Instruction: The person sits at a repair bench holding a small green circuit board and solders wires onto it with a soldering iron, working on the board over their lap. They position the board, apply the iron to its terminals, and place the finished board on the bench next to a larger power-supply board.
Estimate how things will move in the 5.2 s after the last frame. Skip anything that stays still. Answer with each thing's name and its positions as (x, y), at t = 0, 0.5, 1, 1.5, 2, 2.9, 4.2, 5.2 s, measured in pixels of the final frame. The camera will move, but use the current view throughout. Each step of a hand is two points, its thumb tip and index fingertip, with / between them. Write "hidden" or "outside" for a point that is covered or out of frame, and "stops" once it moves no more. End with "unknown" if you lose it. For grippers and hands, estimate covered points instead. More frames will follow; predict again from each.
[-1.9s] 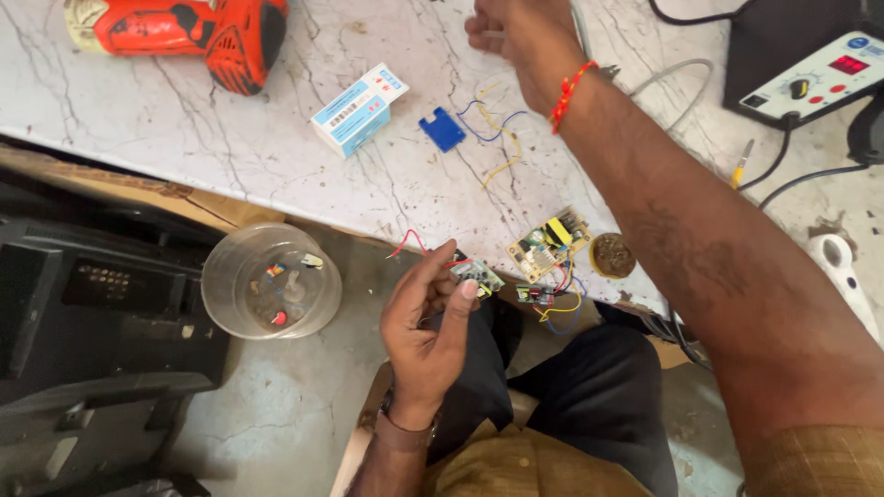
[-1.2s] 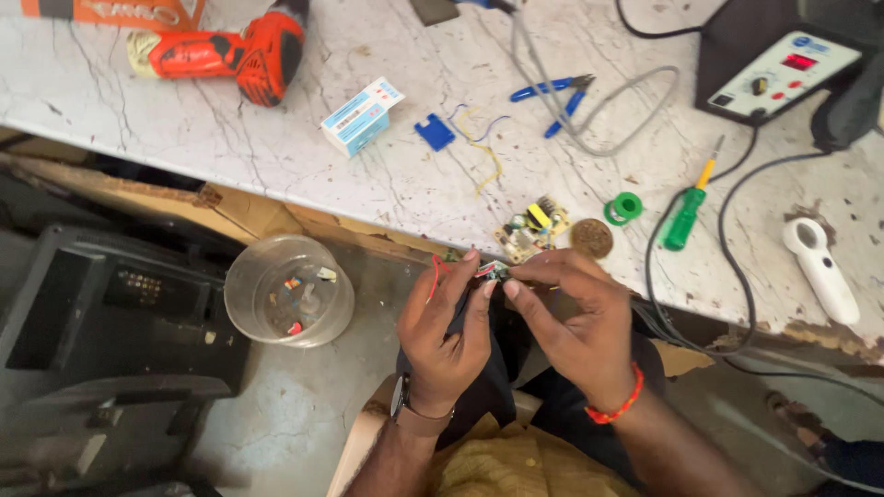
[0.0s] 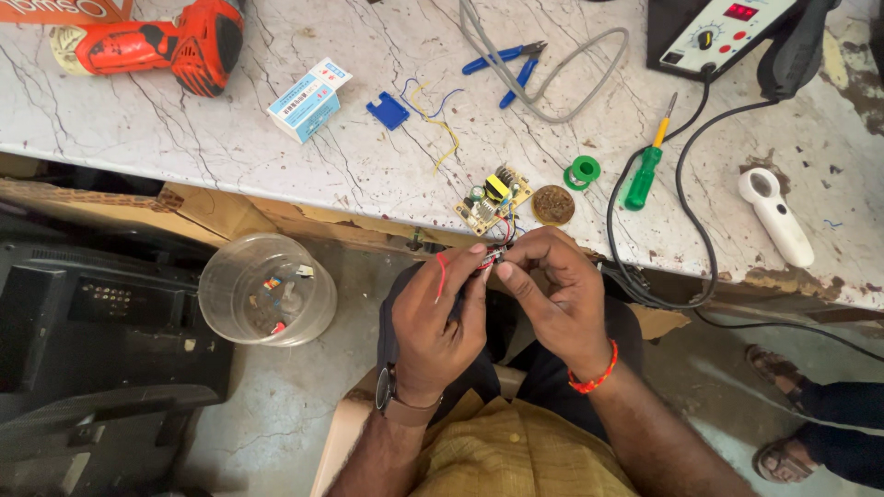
small green circuit board with red and black wires: (492, 257) (494, 261) (491, 259) (495, 264) (480, 258) (440, 230) (422, 192) (418, 185)
left hand: (481, 275)/(479, 247) (483, 275)/(480, 255) (480, 274)/(478, 249) (484, 276)/(482, 257) (472, 275)/(468, 247) (438, 248)/(416, 216) (416, 200)/(409, 172) (399, 210)/(359, 183)
right hand: (502, 270)/(507, 265) (505, 272)/(510, 273) (505, 272)/(505, 270) (504, 271)/(504, 274) (497, 268)/(498, 270) (554, 315)/(539, 314) (557, 363)/(568, 368) (558, 366)/(568, 370)

